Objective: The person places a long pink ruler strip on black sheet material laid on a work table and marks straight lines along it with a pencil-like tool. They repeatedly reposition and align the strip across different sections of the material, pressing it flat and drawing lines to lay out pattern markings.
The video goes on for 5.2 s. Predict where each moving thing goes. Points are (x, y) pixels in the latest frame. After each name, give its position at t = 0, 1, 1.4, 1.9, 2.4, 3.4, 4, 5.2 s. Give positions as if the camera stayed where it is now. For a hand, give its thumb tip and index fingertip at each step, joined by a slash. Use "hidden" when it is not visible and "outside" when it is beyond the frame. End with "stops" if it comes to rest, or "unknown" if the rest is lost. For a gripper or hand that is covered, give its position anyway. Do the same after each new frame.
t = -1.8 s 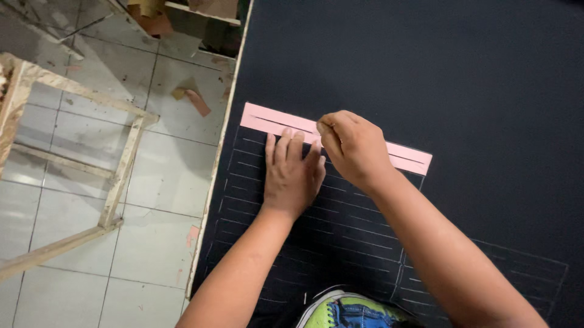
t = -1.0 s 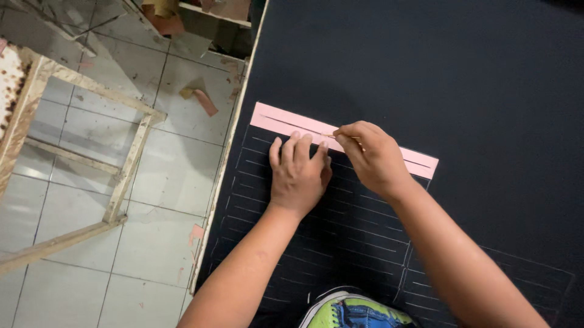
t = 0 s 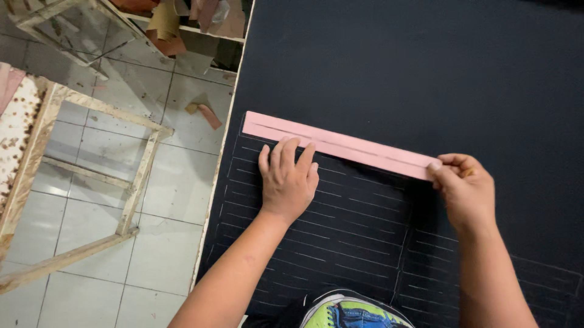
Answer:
pink slotted ruler strip: (339, 147) (341, 124) (337, 124) (336, 126) (334, 125) (337, 123) (343, 124) (334, 125)
thin yellow marking pen: (451, 160) (460, 147) (461, 146) (458, 147) (457, 146) (335, 72) (242, 83) (441, 146)
left hand: (316, 166)/(312, 144) (314, 126)/(307, 102) (313, 128)/(307, 104) (313, 128)/(307, 105) (315, 128)/(307, 106) (331, 126)/(313, 111) (327, 128)/(312, 108) (332, 130)/(314, 115)
right hand: (432, 163)/(438, 156) (428, 140)/(432, 136) (429, 139)/(430, 136) (427, 142)/(430, 139) (427, 143)/(429, 140) (336, 80)/(336, 77) (230, 82)/(237, 83) (451, 149)/(451, 148)

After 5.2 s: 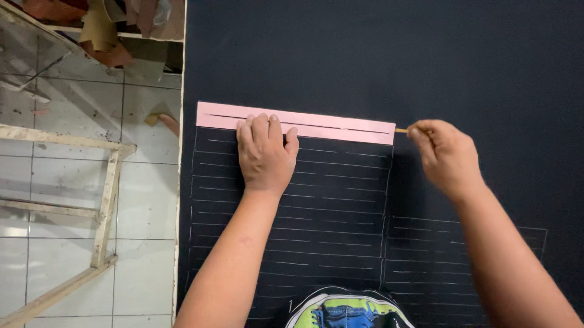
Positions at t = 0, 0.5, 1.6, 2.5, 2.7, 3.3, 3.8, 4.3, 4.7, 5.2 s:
thin yellow marking pen: (404, 130) (400, 134) (284, 117) (278, 115) (284, 117) (197, 108) hidden hidden hidden (388, 166)
left hand: (294, 130)/(273, 116) (294, 130)/(273, 124) (285, 133)/(276, 124) (284, 130)/(277, 126) (283, 130)/(276, 127) (285, 134)/(276, 121) (287, 130)/(277, 124) (297, 130)/(282, 104) (298, 130)/(285, 109) (293, 125)/(278, 115)
right hand: (414, 132)/(414, 131) (406, 131)/(407, 130) (282, 120)/(284, 116) (280, 117)/(280, 111) (286, 117)/(284, 113) (189, 108)/(190, 106) (428, 173)/(416, 163) (379, 234)/(387, 214) (369, 206)/(376, 186) (376, 166)/(388, 140)

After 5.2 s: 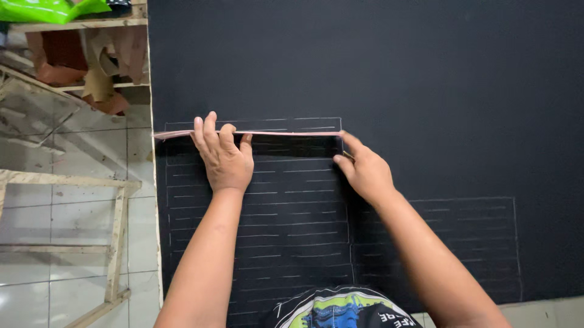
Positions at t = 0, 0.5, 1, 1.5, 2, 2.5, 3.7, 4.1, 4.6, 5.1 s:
pink slotted ruler strip: (248, 133) (260, 115) (267, 105) (261, 106) (257, 108) (255, 108) (263, 106) (259, 107) (254, 108) (254, 109)
thin yellow marking pen: (348, 156) (356, 127) (365, 98) (357, 98) (355, 94) (352, 97) (152, 97) (146, 85) (271, 94) (353, 93)
left hand: (251, 131)/(233, 122) (249, 131)/(224, 111) (249, 132)/(221, 110) (247, 130)/(212, 111) (248, 132)/(223, 110) (249, 133)/(226, 111) (255, 116)/(218, 101) (255, 119)/(230, 111) (256, 114)/(239, 116) (258, 118)/(240, 116)
right hand: (336, 157)/(343, 132) (337, 122)/(342, 112) (345, 100)/(344, 98) (339, 102)/(341, 99) (335, 100)/(338, 94) (332, 100)/(337, 95) (135, 100)/(140, 98) (131, 86)/(137, 86) (272, 92)/(270, 90) (351, 94)/(353, 92)

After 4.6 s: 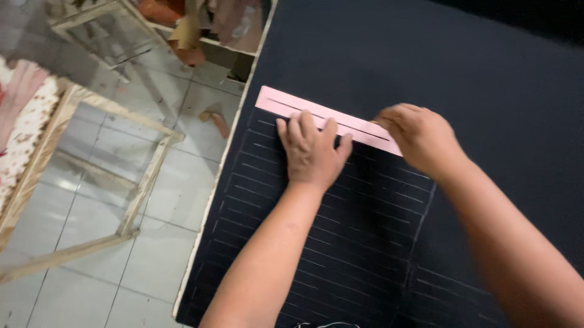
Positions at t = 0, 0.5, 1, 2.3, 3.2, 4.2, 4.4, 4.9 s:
pink slotted ruler strip: (349, 128) (347, 127) (346, 128) (350, 129) (356, 128) (405, 109) (507, 209) (558, 263)
thin yellow marking pen: (378, 122) (465, 153) (458, 164) (345, 119) (289, 95) (454, 194) hidden hidden
left hand: (349, 135)/(329, 129) (347, 138)/(328, 128) (342, 137)/(329, 126) (345, 133)/(329, 127) (344, 140)/(318, 104) (347, 134)/(321, 104) (347, 137)/(327, 112) (382, 242)/(377, 230)
right hand: (381, 122)/(377, 117) (464, 154)/(464, 151) (462, 166)/(459, 163) (344, 122)/(341, 116) (282, 95)/(281, 96) (436, 196)/(456, 188) (505, 295)/(525, 294) outside

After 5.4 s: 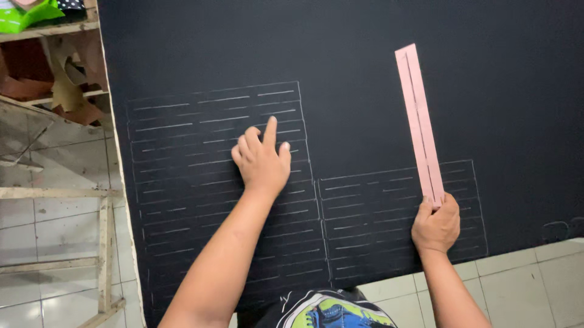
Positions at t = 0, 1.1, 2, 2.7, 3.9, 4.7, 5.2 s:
pink slotted ruler strip: (420, 126) (450, 132) (414, 136) (390, 157) (385, 160) stops
left hand: (287, 147)/(271, 120) (313, 200)/(286, 177) (315, 200)/(291, 178) (364, 173)/(353, 154) (359, 173)/(355, 157) (358, 175)/(364, 159) (390, 186)/(389, 165)
right hand: (425, 192)/(445, 185) (493, 191)/(504, 183) (487, 175)/(482, 171) (461, 149)/(455, 137) (460, 142)/(462, 138) (458, 143)/(461, 138) (463, 141)/(466, 133)

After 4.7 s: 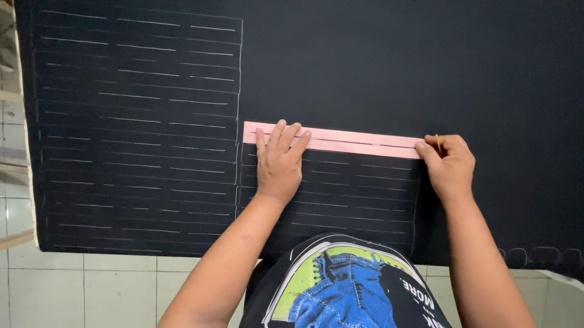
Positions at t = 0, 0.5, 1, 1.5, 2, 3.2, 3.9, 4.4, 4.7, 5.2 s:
thin yellow marking pen: (438, 143) (440, 141) (271, 121) (245, 128) (267, 122) (439, 156) (399, 145) (370, 144) (328, 137) (279, 138)
left hand: (298, 150)/(307, 133) (328, 170)/(332, 146) (329, 169)/(328, 147) (329, 166)/(325, 147) (329, 170)/(325, 146) (327, 173)/(330, 145) (327, 175)/(332, 148) (327, 178)/(330, 150) (328, 176)/(328, 151) (325, 177)/(323, 149)
right hand: (419, 140)/(425, 136) (425, 139)/(431, 131) (274, 122)/(271, 118) (240, 130)/(242, 130) (268, 124)/(268, 119) (442, 157)/(439, 154) (392, 146)/(394, 142) (365, 147)/(366, 142) (326, 142)/(324, 136) (278, 143)/(275, 137)

